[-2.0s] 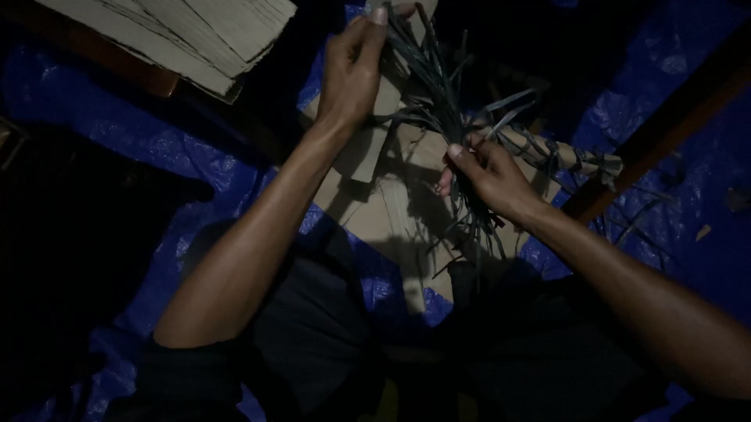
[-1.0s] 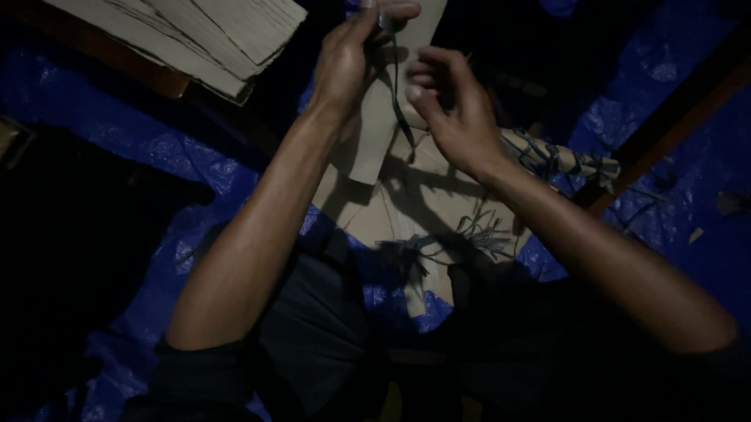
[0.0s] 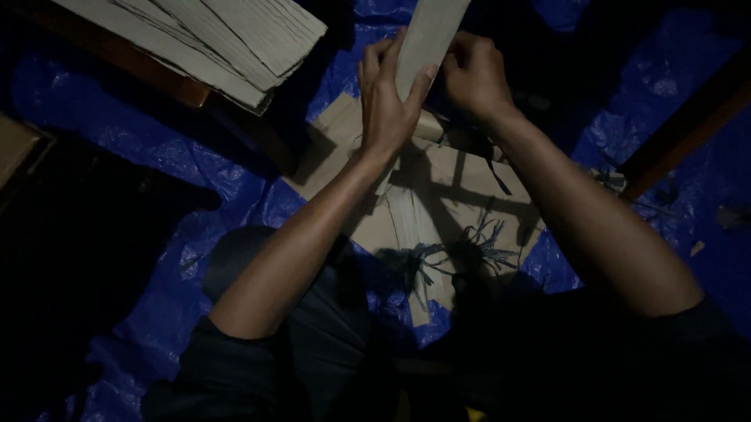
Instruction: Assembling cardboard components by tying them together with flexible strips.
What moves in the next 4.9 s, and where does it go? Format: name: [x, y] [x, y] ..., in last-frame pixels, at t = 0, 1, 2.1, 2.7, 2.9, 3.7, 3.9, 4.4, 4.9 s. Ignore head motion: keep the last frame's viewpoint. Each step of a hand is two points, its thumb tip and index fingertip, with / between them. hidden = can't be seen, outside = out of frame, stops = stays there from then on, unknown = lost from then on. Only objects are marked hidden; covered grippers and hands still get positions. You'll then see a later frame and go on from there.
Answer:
dark blue-grey plastic strip: [469, 94] [442, 97] [424, 73] [398, 39] [407, 42] [405, 40] [410, 30] [407, 38] [414, 28]
left hand: [432, 69]/[403, 27] [399, 51]/[400, 45] [374, 43]/[382, 47] [403, 51]/[400, 47] [403, 42]/[403, 37] [400, 54]/[392, 42] [409, 22]/[407, 52] [380, 14]/[381, 17] [405, 30]/[407, 23]
right hand: [447, 54]/[445, 43] [419, 57]/[423, 58] [455, 76]/[431, 59] [413, 43]/[405, 31] [415, 57]/[410, 42] [423, 53]/[412, 34] [427, 26]/[427, 28] [443, 66]/[434, 53] [433, 19]/[432, 8]

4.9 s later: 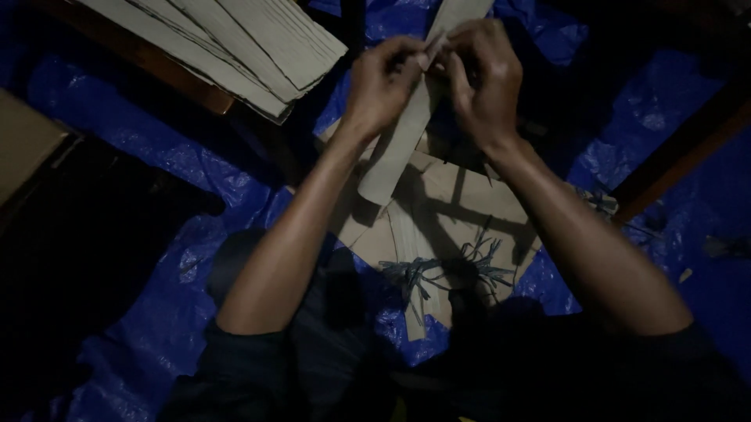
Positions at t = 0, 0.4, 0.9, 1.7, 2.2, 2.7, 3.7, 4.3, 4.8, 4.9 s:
dark blue-grey plastic strip: [432, 54] [413, 58] [416, 67] [416, 58] [416, 61] [418, 61] [413, 68] [416, 77] hidden hidden
left hand: [422, 55]/[423, 48] [417, 50]/[411, 52] [408, 73]/[403, 70] [421, 56]/[412, 46] [416, 69]/[410, 53] [415, 60]/[414, 51] [417, 75]/[409, 73] [394, 73]/[391, 80] [400, 76]/[388, 94] [406, 83]/[399, 91]
right hand: [452, 48]/[452, 38] [424, 69]/[429, 58] [426, 64]/[430, 60] [426, 66]/[423, 56] [428, 46]/[436, 44] [425, 76]/[431, 61] [426, 67]/[431, 65] [446, 44]/[457, 45] [433, 258]/[431, 239] [433, 255]/[435, 240]

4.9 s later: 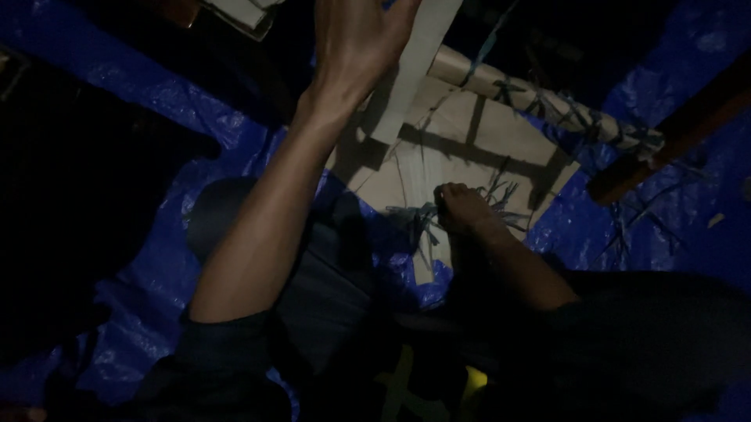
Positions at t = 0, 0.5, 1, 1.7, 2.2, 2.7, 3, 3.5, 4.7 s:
bundle of blue-grey plastic strips: [448, 215] [445, 190] [516, 112] [493, 134] [463, 206] [446, 209] stops
dark blue-grey plastic strip: hidden hidden hidden [473, 22] outside [489, 37] [501, 65] [504, 61] [519, 64]
left hand: outside/[409, 0] outside [472, 45]/[477, 28] outside outside outside [501, 35]/[500, 28] [494, 25]/[479, 28] [526, 70]/[517, 45]
right hand: [444, 204]/[446, 189] [447, 196]/[442, 176] [515, 136]/[518, 106] [492, 147]/[482, 125] [456, 214]/[464, 194] [505, 112]/[498, 73] [516, 96]/[496, 109] [511, 91]/[498, 93] [528, 62]/[530, 61]

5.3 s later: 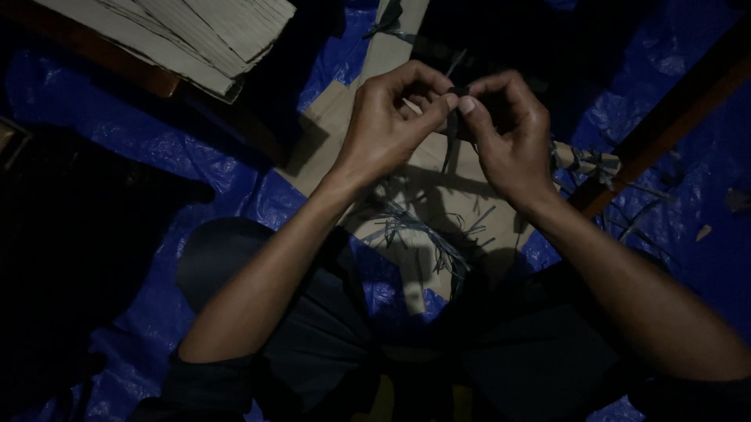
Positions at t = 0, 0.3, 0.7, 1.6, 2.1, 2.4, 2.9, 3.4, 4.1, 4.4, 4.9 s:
dark blue-grey plastic strip: [456, 105] [457, 108] [456, 107] [260, 71] [261, 94] [299, 95] [410, 97] [454, 58] hidden hidden hidden
thin split plastic strip: hidden hidden hidden [548, 92] [624, 148] hidden hidden hidden hidden hidden hidden
left hand: [449, 102]/[447, 93] [448, 101]/[445, 93] [448, 105]/[443, 98] [66, 35]/[100, 32] [5, 60]/[17, 32] [107, 45]/[77, 23] outside [389, 44]/[378, 16] [396, 57]/[401, 21] [399, 67]/[406, 34] [399, 73]/[393, 57]
right hand: [465, 102]/[470, 94] [467, 101]/[471, 97] [464, 106]/[469, 101] [705, 73]/[695, 86] outside/[727, 84] [709, 52]/[680, 63] [433, 116]/[426, 134] [490, 42]/[490, 45] [444, 69]/[443, 53] [423, 71]/[427, 48] [425, 63]/[424, 46]

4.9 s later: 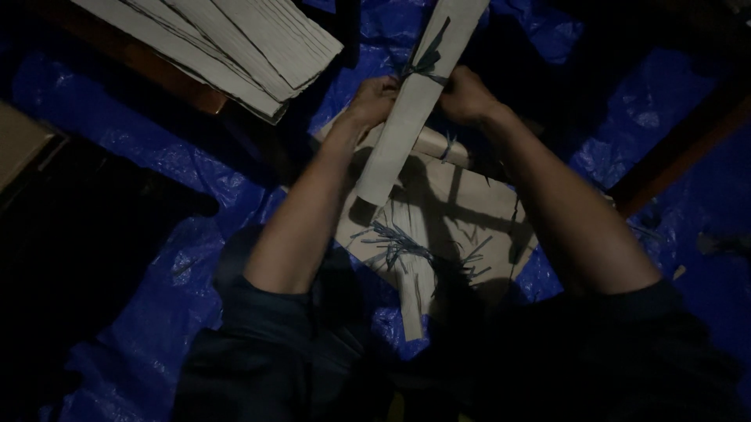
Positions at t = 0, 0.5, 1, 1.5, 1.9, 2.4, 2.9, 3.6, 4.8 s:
dark blue-grey plastic strip: hidden [385, 96] [450, 81] [419, 114] [427, 108] [414, 111] [413, 110] [412, 109] [410, 96]
left hand: [409, 100]/[403, 85] [370, 91]/[373, 93] [370, 89]/[370, 85] [412, 126]/[427, 98] [411, 112]/[420, 100] [412, 104]/[413, 94] [406, 118]/[412, 108] [406, 118]/[409, 105] [403, 91]/[396, 85]
right hand: [432, 94]/[432, 78] [494, 130]/[477, 102] [496, 75]/[500, 73] [432, 123]/[436, 113] [442, 105]/[449, 98] [429, 168]/[421, 169] [424, 117]/[420, 102] [421, 115]/[416, 103] [425, 109]/[416, 93]

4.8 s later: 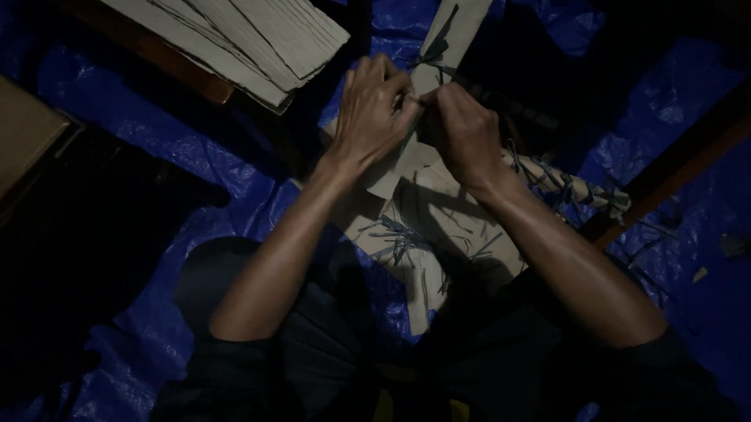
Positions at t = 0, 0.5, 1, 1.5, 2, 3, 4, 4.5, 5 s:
thin split plastic strip: hidden hidden hidden hidden hidden hidden hidden [452, 102] [485, 91]
left hand: [412, 96]/[405, 89] [396, 80]/[405, 93] [382, 84]/[378, 98] [415, 99]/[415, 91] [405, 100]/[411, 92] [409, 97]/[404, 92] [410, 90]/[407, 85] [397, 81]/[400, 72] [473, 107]/[484, 107]
right hand: [435, 114]/[425, 98] [440, 117]/[427, 101] [445, 114]/[433, 95] [421, 97]/[418, 90] [420, 97]/[417, 95] [419, 95]/[426, 87] [422, 96]/[425, 90] [474, 83]/[476, 85] [516, 86]/[511, 59]

